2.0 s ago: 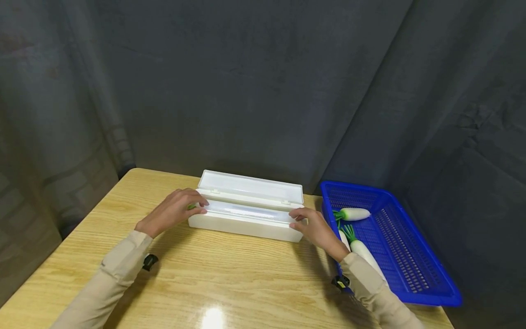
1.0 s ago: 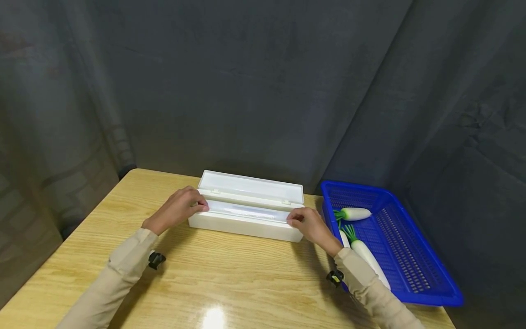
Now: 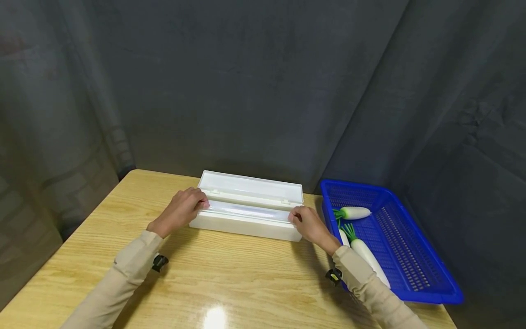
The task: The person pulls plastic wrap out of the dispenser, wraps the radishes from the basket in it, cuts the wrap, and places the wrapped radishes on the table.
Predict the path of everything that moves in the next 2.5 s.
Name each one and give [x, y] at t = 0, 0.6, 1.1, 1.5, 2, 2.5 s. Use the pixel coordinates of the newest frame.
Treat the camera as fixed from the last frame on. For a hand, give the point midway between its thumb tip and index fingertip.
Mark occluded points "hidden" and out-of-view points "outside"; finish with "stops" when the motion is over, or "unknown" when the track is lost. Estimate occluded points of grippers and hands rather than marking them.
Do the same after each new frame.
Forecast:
left hand: [208, 208] [208, 206] [207, 202] [209, 200] [208, 198] [208, 195]
right hand: [294, 221] [296, 219] [296, 217] [298, 215] [299, 212] [301, 211]

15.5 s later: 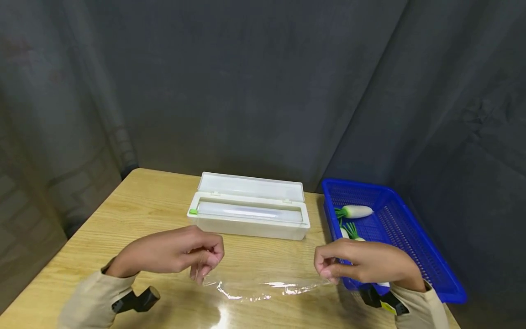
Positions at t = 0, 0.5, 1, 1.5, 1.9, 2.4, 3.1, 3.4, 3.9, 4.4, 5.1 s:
clear plastic wrap sheet: [261, 262] [261, 272] [257, 271] [252, 272] [249, 271] [249, 271] [249, 270] [249, 269] [250, 268] stops
left hand: [213, 270] [219, 290] [214, 314] [205, 328] [218, 279] [195, 215] [202, 215] [201, 213] [201, 212] [202, 210] [203, 207]
right hand: [330, 281] [323, 301] [320, 311] [315, 322] [300, 269] [295, 244] [296, 241] [301, 243] [306, 246] stops

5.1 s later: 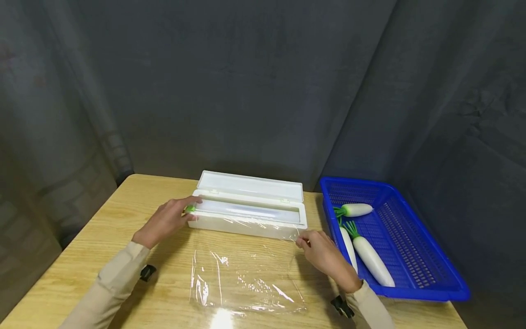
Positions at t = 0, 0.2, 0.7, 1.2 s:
left hand: [200, 211] [200, 211] [196, 208] [186, 212]
right hand: [304, 248] [303, 245] [308, 236] [320, 225]

